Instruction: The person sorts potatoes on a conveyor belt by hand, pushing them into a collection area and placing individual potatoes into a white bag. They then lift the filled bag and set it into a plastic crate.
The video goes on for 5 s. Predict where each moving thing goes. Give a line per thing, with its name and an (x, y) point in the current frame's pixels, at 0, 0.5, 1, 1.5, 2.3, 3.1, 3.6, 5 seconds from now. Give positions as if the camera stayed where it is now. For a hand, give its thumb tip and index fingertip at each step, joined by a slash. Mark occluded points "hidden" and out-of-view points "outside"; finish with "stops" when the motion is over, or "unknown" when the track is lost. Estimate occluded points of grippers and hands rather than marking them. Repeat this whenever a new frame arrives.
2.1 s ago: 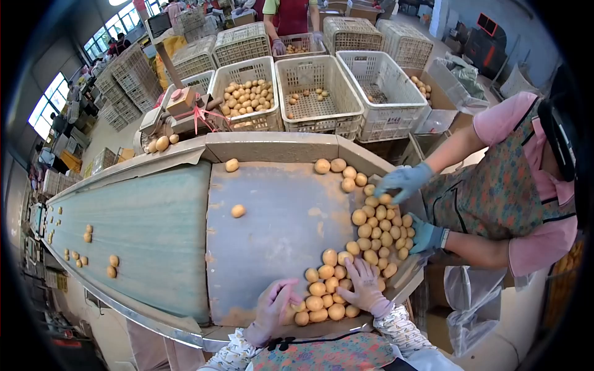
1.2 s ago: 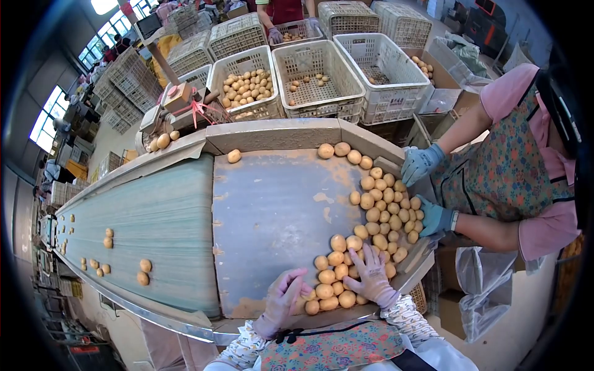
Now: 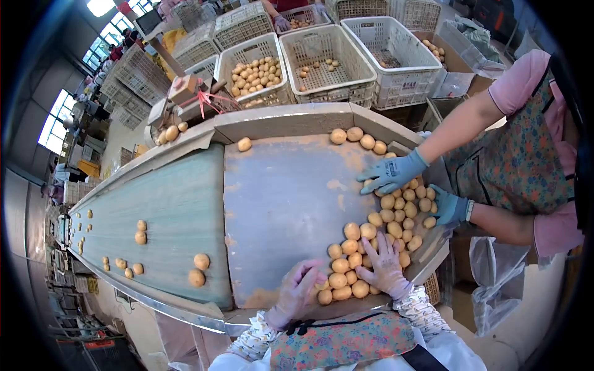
left hand: (314, 270)/(319, 261) (314, 270)/(320, 261) (355, 289)/(362, 277) (431, 284)/(439, 257) (321, 282)/(315, 274) (332, 296)/(330, 297) (291, 252)/(296, 249) (330, 280)/(334, 248)
right hand: (357, 270)/(365, 239) (373, 277)/(381, 253) (388, 270)/(389, 265) (377, 274)/(379, 257) (379, 120)/(374, 97) (366, 277)/(373, 276) (374, 265)/(375, 257) (383, 253)/(380, 240)

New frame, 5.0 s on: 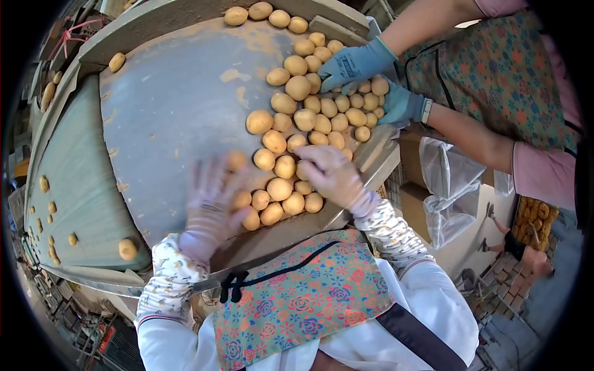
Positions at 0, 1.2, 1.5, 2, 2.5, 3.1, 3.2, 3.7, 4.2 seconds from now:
oval yellow potato: hidden (281, 185) (281, 185) (298, 178) (244, 198) hidden hidden hidden hidden
left hand: (242, 207)/(238, 165) (219, 228)/(218, 224) (215, 199)/(215, 184) (216, 196)/(215, 181) (240, 221)/(234, 206) (223, 216)/(216, 198) (228, 217)/(224, 199) (238, 200)/(228, 169) (196, 181)/(189, 158)
right hand: (307, 165)/(300, 147) (307, 192)/(312, 188) (316, 183)/(324, 172) (306, 196)/(285, 164) (237, 214)/(226, 189) (264, 86)/(270, 51) (266, 135)/(275, 97) (294, 172)/(298, 147) (301, 162)/(309, 132)

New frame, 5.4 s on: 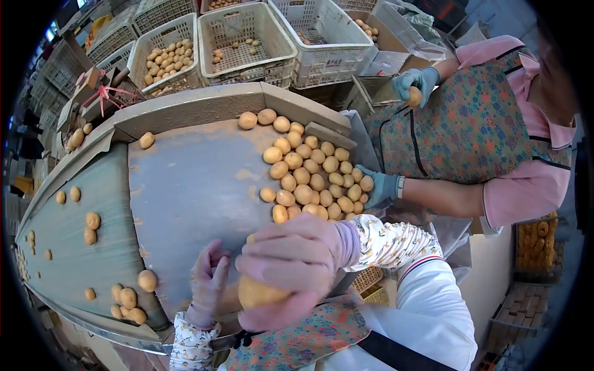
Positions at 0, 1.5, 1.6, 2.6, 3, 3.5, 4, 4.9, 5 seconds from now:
oblong yellow potato: hidden (247, 243) (228, 278) hidden hidden hidden hidden hidden hidden
round blemished potato: hidden (233, 301) (233, 301) (233, 301) (233, 301) (233, 301) (233, 301) (257, 273) hidden
small tan potato: hidden (218, 302) (218, 302) (218, 302) (218, 302) (218, 302) (215, 300) (237, 292) (250, 289)
left hand: (223, 259)/(217, 241) (220, 258)/(214, 245) (236, 273)/(233, 266) (208, 253)/(212, 262) (230, 269)/(229, 268) (196, 250)/(197, 252) (214, 281)/(198, 283) (257, 302)/(241, 256) (264, 308)/(253, 267)
right hand: (247, 285)/(237, 288) (242, 255)/(245, 239) (223, 273)/(226, 246) (303, 263)/(297, 243) (292, 274)/(287, 260) (275, 296)/(256, 274) (244, 280)/(234, 274) (269, 283)/(251, 286) (257, 299)/(254, 301)

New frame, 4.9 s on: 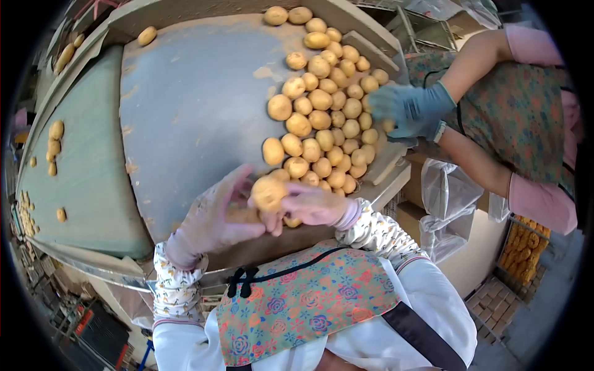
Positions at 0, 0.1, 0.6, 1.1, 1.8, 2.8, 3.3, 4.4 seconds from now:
small tan potato: (239, 217) (256, 213) (264, 234) (250, 195) (269, 187) hidden hidden hidden
large golden potato: hidden hidden hidden hidden hidden (250, 96) (250, 96) (230, 175)
left hand: (262, 231)/(250, 169) (270, 240)/(263, 184) (273, 250)/(272, 190) (259, 205)/(255, 179) (235, 184)/(230, 153) (225, 174)/(220, 149) (228, 177)/(227, 162) (222, 169)/(217, 151)
right hand: (282, 207)/(258, 209) (263, 227)/(258, 229) (255, 221)/(251, 225) (402, 205)/(406, 209) (286, 141)/(301, 111) (264, 191)/(258, 151) (319, 205)/(329, 201) (232, 195)/(222, 148)

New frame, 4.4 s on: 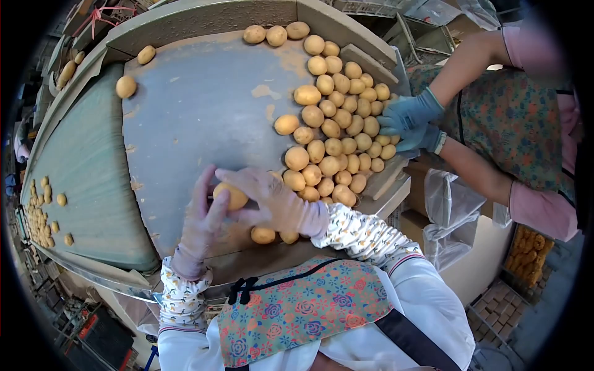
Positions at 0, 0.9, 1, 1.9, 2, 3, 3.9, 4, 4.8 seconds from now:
large golden potato: (230, 196) (237, 203) (238, 205) (238, 204) (238, 204) (246, 201) (305, 192) (301, 198) (293, 198)
left hand: (222, 191)/(218, 171) (246, 209)/(243, 183) (247, 209)/(242, 183) (247, 209)/(242, 185) (246, 208)/(240, 184) (254, 219)/(244, 184) (254, 214)/(251, 212) (250, 212)/(244, 214) (263, 214)/(259, 191)
right hand: (232, 215)/(221, 171) (248, 222)/(233, 181) (248, 223)/(233, 182) (250, 223)/(235, 182) (250, 221)/(234, 182) (259, 211)/(253, 175) (309, 177)/(288, 173) (306, 184)/(284, 172) (291, 201)/(278, 190)

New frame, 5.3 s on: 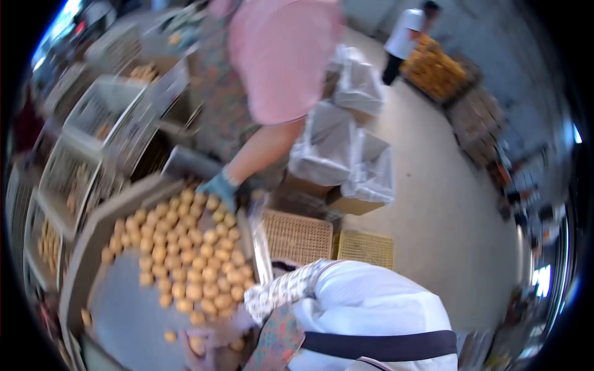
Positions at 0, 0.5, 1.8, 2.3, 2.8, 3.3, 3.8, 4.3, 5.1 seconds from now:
large golden potato: (198, 343) (205, 294) hidden hidden hidden hidden hidden hidden hidden
rough brown-spotted potato: hidden hidden hidden (211, 339) (211, 339) (211, 339) (197, 324) (215, 339) outside
left hand: (204, 341)/(183, 330) (216, 294)/(194, 286) (197, 321)/(186, 317) (168, 367)/(153, 362) outside outside outside outside outside
right hand: (207, 342)/(193, 337) (242, 284)/(216, 273) (175, 293)/(165, 292) (187, 300)/(164, 282) (202, 311)/(184, 305) (203, 351)/(197, 347) (204, 353)/(191, 342) (199, 358)/(212, 351) (211, 357)/(209, 355)

